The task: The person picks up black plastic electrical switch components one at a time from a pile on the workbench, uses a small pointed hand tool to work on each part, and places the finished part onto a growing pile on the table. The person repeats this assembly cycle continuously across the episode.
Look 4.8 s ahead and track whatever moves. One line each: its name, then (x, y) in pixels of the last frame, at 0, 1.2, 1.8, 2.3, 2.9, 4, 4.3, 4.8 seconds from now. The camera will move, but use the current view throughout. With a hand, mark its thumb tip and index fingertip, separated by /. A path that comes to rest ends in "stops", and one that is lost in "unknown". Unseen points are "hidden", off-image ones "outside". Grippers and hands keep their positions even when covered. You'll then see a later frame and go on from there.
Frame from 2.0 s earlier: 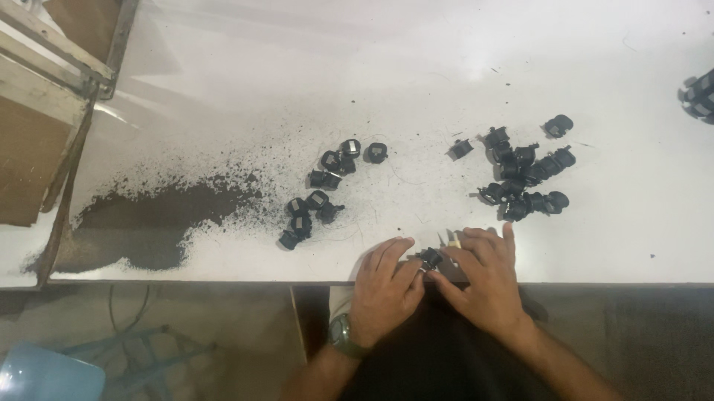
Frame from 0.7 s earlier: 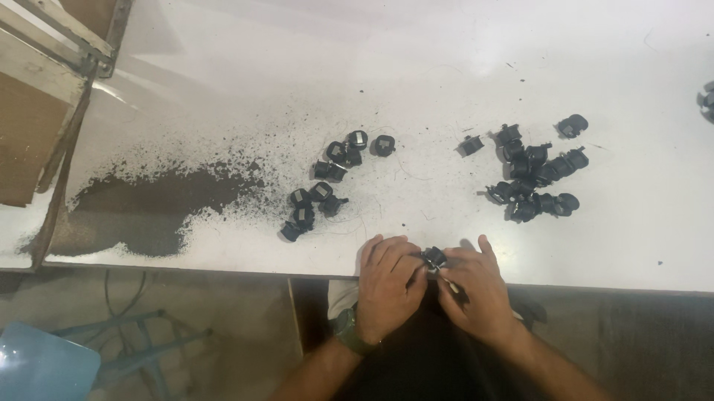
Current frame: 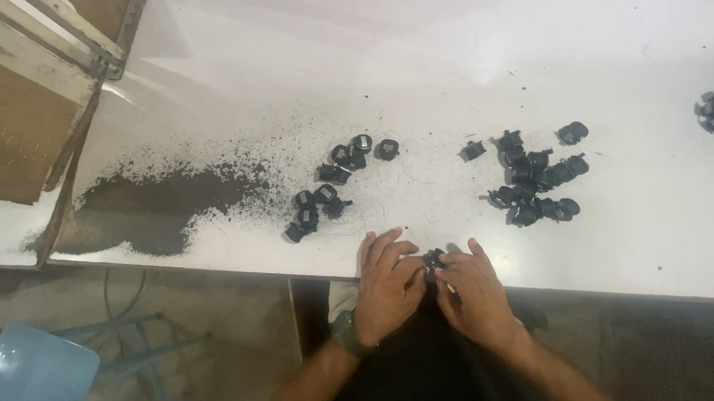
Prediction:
small pointed hand tool: (451, 288) (456, 244) (455, 246) (455, 248) (453, 245) (495, 246) (482, 215) (497, 146)
black plastic switch component: (433, 261) (440, 263) (441, 267) (440, 265) (438, 264) (476, 228) stops
large bunch of black switch components: (534, 178) (534, 178) (534, 178) (534, 178) (534, 178) (534, 178) (547, 168) (587, 96)
left hand: (422, 271)/(420, 262) (423, 263)/(423, 254) (434, 258)/(434, 256) (428, 272)/(428, 264) (423, 265)/(422, 258) (450, 271)/(449, 252) (453, 230)/(449, 196) (450, 190)/(447, 169)
right hand: (442, 282)/(439, 271) (446, 278)/(451, 254) (445, 281)/(449, 258) (442, 279)/(452, 256) (445, 280)/(448, 253) (491, 257)/(501, 241) (488, 222)/(489, 205) (536, 96)/(538, 87)

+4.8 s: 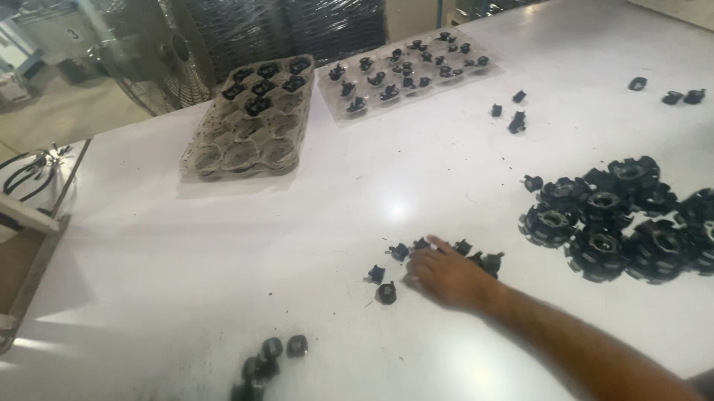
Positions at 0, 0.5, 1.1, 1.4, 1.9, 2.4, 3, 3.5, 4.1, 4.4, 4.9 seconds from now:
small pointed hand tool: (384, 353) (376, 281) outside outside (249, 379) outside outside outside outside outside outside
large bunch of black switch components: (452, 255) (465, 204) stops
small bunch of black switch components: (261, 368) (261, 368) (261, 368) (261, 368) (266, 386) outside outside stops
left hand: (371, 393)/(360, 369) outside/(362, 395) outside outside outside outside outside outside outside outside outside
right hand: (404, 282)/(404, 271) (372, 287)/(366, 267) outside outside (234, 382)/(234, 363) outside outside outside outside outside outside

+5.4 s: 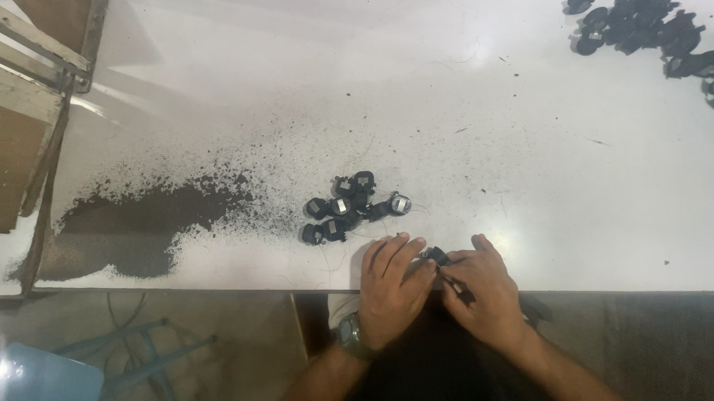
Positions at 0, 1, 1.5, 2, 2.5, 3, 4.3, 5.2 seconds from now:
small pointed hand tool: (456, 287) (452, 290) (447, 243) (451, 248) (449, 250) (450, 248) (461, 297) (455, 248)
black plastic switch component: (435, 257) (431, 259) (432, 263) (435, 268) (435, 269) (435, 269) (440, 268) (500, 212)
black plastic switch component: (399, 204) (399, 204) (399, 204) (399, 204) (399, 204) (399, 204) (399, 204) (440, 271)
left hand: (431, 274)/(430, 263) (421, 271)/(421, 264) (411, 264)/(410, 255) (416, 279)/(416, 269) (417, 274)/(412, 265) (414, 273)/(412, 261) (427, 272)/(423, 270) (450, 285)/(437, 257)
right hand: (445, 281)/(445, 270) (445, 286)/(439, 273) (438, 282)/(441, 252) (439, 283)/(444, 256) (441, 285)/(442, 259) (443, 285)/(442, 256) (448, 289)/(448, 279) (447, 294)/(450, 255)

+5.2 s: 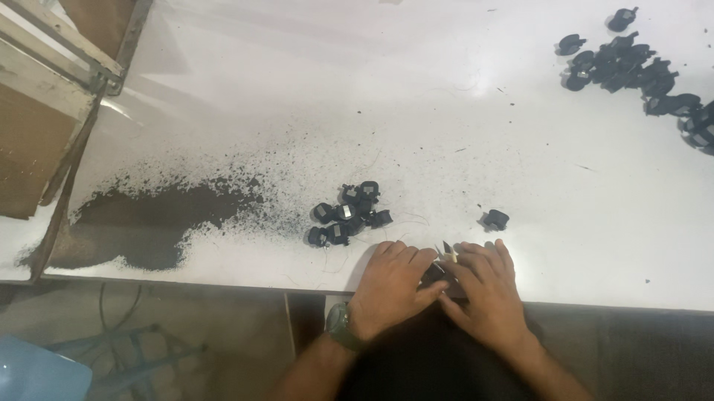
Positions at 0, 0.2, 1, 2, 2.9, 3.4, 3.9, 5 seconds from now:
small pointed hand tool: (450, 254) (449, 255) (453, 282) (453, 302) (456, 284) (452, 258) stops
left hand: (443, 286)/(432, 260) (427, 295)/(437, 264) (431, 288)/(425, 273) (425, 284)/(424, 276) (412, 280)/(408, 277) (420, 275)/(418, 261) (426, 280)/(428, 265) (420, 281)/(415, 274)
right hand: (441, 297)/(445, 259) (440, 291)/(446, 263) (449, 295)/(456, 284) (444, 294)/(448, 284) (453, 294)/(445, 287) (436, 289)/(444, 264) (437, 291)/(442, 269) (442, 297)/(445, 271)

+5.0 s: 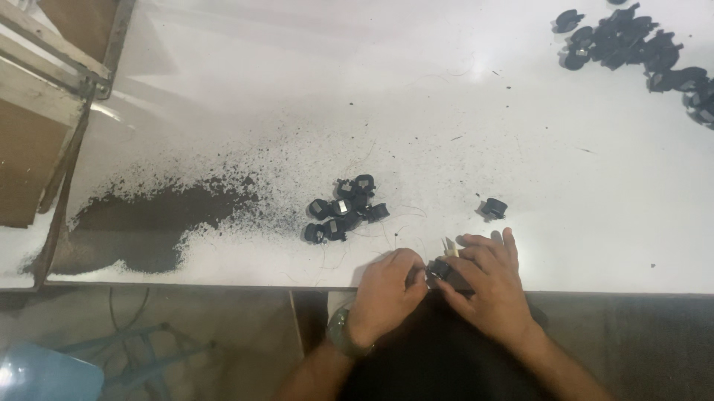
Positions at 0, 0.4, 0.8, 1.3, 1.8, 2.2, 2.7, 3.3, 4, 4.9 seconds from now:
small pointed hand tool: (451, 248) (459, 298) (457, 300) (459, 299) (461, 295) (462, 294) (506, 149) (430, 250) (446, 238) (431, 241)
black plastic switch component: (493, 208) (493, 208) (493, 208) (493, 208) (493, 208) (493, 208) (563, 117) (572, 102) stops
black plastic switch component: (437, 270) (442, 272) (441, 272) (442, 271) (445, 267) (447, 265) (553, 127) (560, 119) stops
black plastic switch component: (376, 212) (376, 212) (376, 212) (376, 212) (376, 212) (376, 212) (376, 212) (374, 210) (417, 259) (412, 259)
left hand: (422, 272)/(417, 265) (431, 280)/(424, 275) (431, 282)/(423, 276) (431, 279)/(425, 275) (438, 279)/(429, 274) (436, 286)/(432, 278) (318, 269)/(310, 259) (380, 226)/(369, 201) (433, 260)/(411, 255) (408, 263)/(401, 245)
right hand: (445, 287)/(447, 260) (447, 292)/(453, 280) (447, 294)/(452, 281) (449, 293)/(448, 283) (451, 291)/(452, 281) (448, 286)/(449, 277) (512, 168)/(503, 154) (434, 270)/(425, 267) (447, 274)/(444, 247) (420, 275)/(430, 248)

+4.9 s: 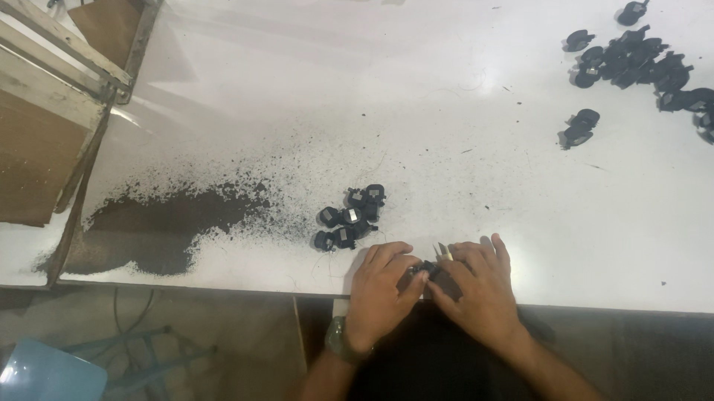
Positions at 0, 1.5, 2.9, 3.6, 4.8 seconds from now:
small pointed hand tool: (444, 254) (453, 297) (461, 302) (458, 302) (457, 246)
black plastic switch component: (425, 272) (435, 271) (436, 269) (440, 267) (447, 266)
left hand: (422, 275)/(415, 258) (431, 291)/(429, 285) (426, 291)/(419, 274) (429, 277)/(425, 270) (436, 262)/(429, 259)
right hand: (433, 288)/(443, 261) (444, 296)/(444, 279) (451, 296)/(456, 286) (448, 295)/(448, 281) (443, 286)/(454, 254)

